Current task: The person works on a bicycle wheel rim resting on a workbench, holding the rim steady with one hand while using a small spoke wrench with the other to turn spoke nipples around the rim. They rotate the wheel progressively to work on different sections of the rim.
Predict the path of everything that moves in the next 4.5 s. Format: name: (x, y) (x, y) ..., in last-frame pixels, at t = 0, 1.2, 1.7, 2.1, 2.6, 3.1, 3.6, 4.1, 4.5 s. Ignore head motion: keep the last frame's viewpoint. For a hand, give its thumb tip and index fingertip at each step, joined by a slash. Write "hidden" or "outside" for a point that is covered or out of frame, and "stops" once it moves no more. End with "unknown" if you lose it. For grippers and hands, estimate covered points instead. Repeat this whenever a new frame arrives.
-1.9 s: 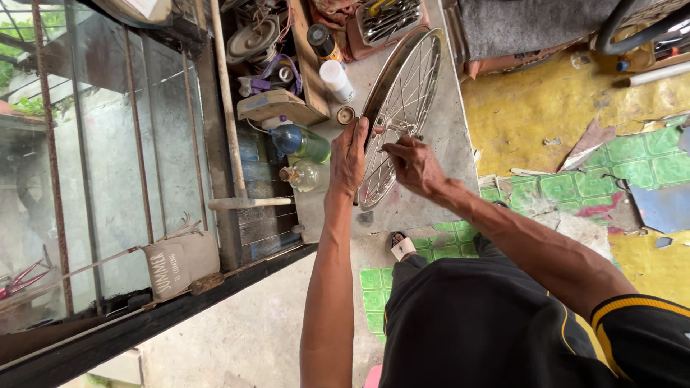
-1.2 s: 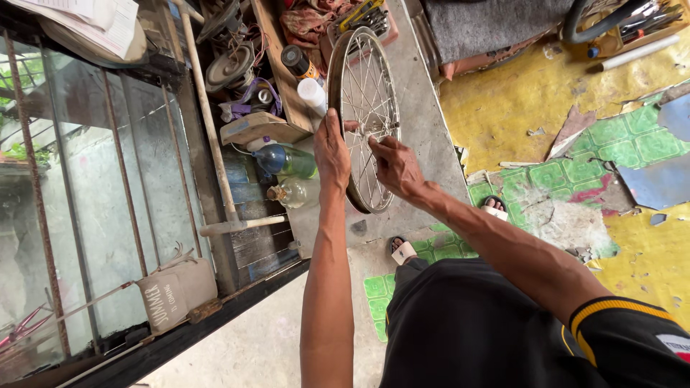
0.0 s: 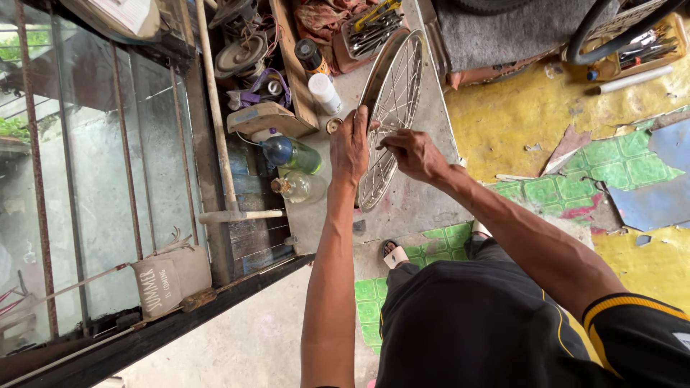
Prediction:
small brown sandpaper-like tool: (382, 145) (378, 137) (377, 133) (392, 129) (378, 135) (376, 134) (377, 134) (378, 131) (386, 136)
left hand: (360, 108)/(371, 117) (360, 94)/(370, 103) (359, 95)/(368, 104) (365, 93)/(371, 102) (360, 96)/(368, 106) (361, 98)/(367, 106) (362, 100)/(369, 109) (362, 98)/(368, 107) (367, 100)/(375, 112)
right hand: (386, 143)/(379, 143) (381, 154)/(370, 146) (388, 148)/(375, 132) (409, 138)/(389, 130) (386, 147)/(375, 150) (384, 147)/(374, 146) (385, 149)/(376, 148) (387, 143)/(379, 142) (397, 140)/(390, 140)

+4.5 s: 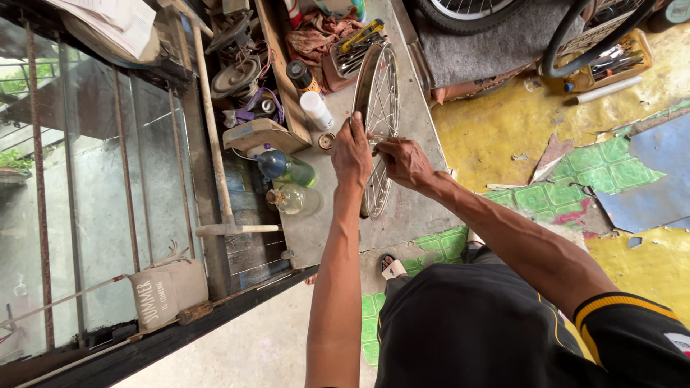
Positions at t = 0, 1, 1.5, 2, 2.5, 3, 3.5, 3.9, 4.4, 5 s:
bare metal spoked bicycle wheel rim: (375, 128) (382, 138) stops
small brown sandpaper-like tool: (376, 148) (379, 145) (378, 147) (399, 134) (386, 123) (384, 129) (384, 123) stops
left hand: (356, 113)/(364, 125) (362, 111)/(369, 127) (360, 112)/(367, 124) (364, 113)/(371, 130) (369, 116)/(374, 134) (366, 119)/(372, 136) (369, 119)/(373, 138) (368, 119)/(372, 137) (365, 115)/(370, 134) (365, 115)/(370, 131)
right hand: (387, 151)/(380, 151) (388, 163)/(380, 160) (387, 161)/(379, 157) (406, 139)/(400, 133) (389, 124)/(386, 124) (391, 130)/(383, 127) (390, 126)/(388, 125) (389, 125)/(387, 124) (386, 126)/(381, 118) (386, 127)/(376, 116)

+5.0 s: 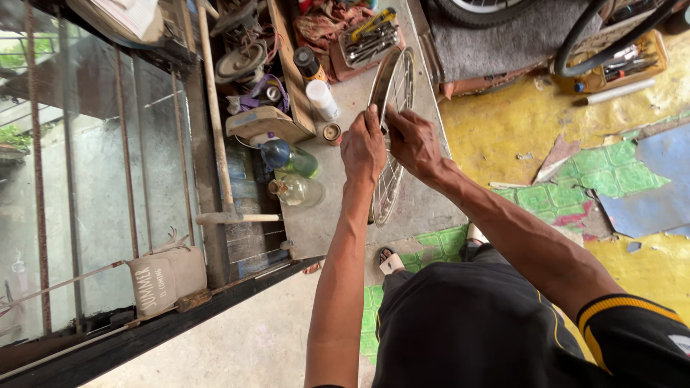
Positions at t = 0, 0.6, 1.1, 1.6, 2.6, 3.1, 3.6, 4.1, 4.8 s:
small brown sandpaper-like tool: (389, 111) (390, 114) (386, 106) (385, 107) (385, 105) (387, 105) (409, 120) (415, 121) (396, 108)
right hand: (393, 121)/(384, 108) (392, 121)/(383, 109) (390, 119)/(383, 106) (390, 121)/(381, 105) (387, 119)/(381, 109) (393, 118)/(385, 107) (415, 126)/(407, 122) (417, 131)/(412, 127) (400, 118)/(397, 110)

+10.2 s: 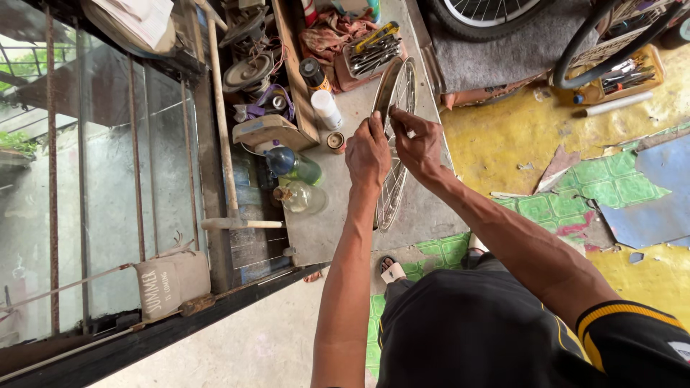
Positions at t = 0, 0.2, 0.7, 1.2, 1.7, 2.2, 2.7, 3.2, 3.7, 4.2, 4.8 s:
small brown sandpaper-like tool: (392, 110) (401, 122) (396, 118) (391, 110) (394, 113) (401, 123) (397, 116) (395, 110) (395, 114) (399, 117) (402, 111)

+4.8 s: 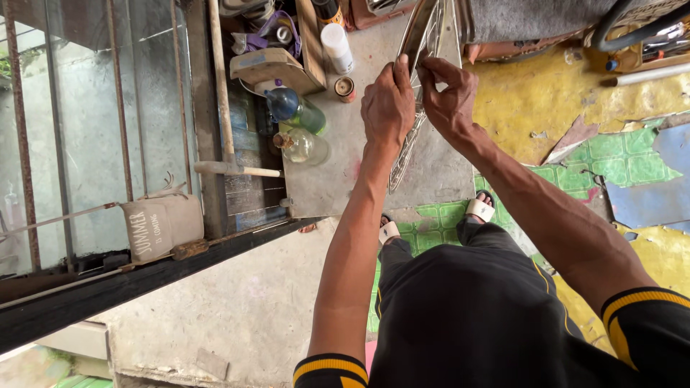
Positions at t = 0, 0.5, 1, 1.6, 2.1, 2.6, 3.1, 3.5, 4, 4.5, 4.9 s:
bare metal spoked bicycle wheel rim: (417, 84) (419, 86) (416, 83) (416, 84) (413, 95) (405, 101) stops
small brown sandpaper-like tool: (423, 59) (423, 66) (422, 55) (425, 70) (428, 75) (416, 52) (414, 69) (414, 64) (416, 74) (418, 57) (417, 57)
left hand: (403, 59)/(404, 79) (403, 59)/(405, 80) (403, 56)/(405, 79) (402, 55)/(404, 77) (395, 61)/(397, 80) (388, 64)/(390, 84) (384, 67)/(387, 88) (389, 69)/(386, 76) (387, 61)/(390, 79) stops
right hand: (425, 71)/(423, 66) (425, 74)/(424, 67) (423, 67)/(421, 61) (425, 78)/(421, 70) (432, 78)/(426, 69) (411, 50)/(410, 45) (408, 62)/(404, 59) (410, 59)/(409, 55) (416, 70)/(411, 73) (413, 57)/(413, 55) (417, 57)/(417, 62)

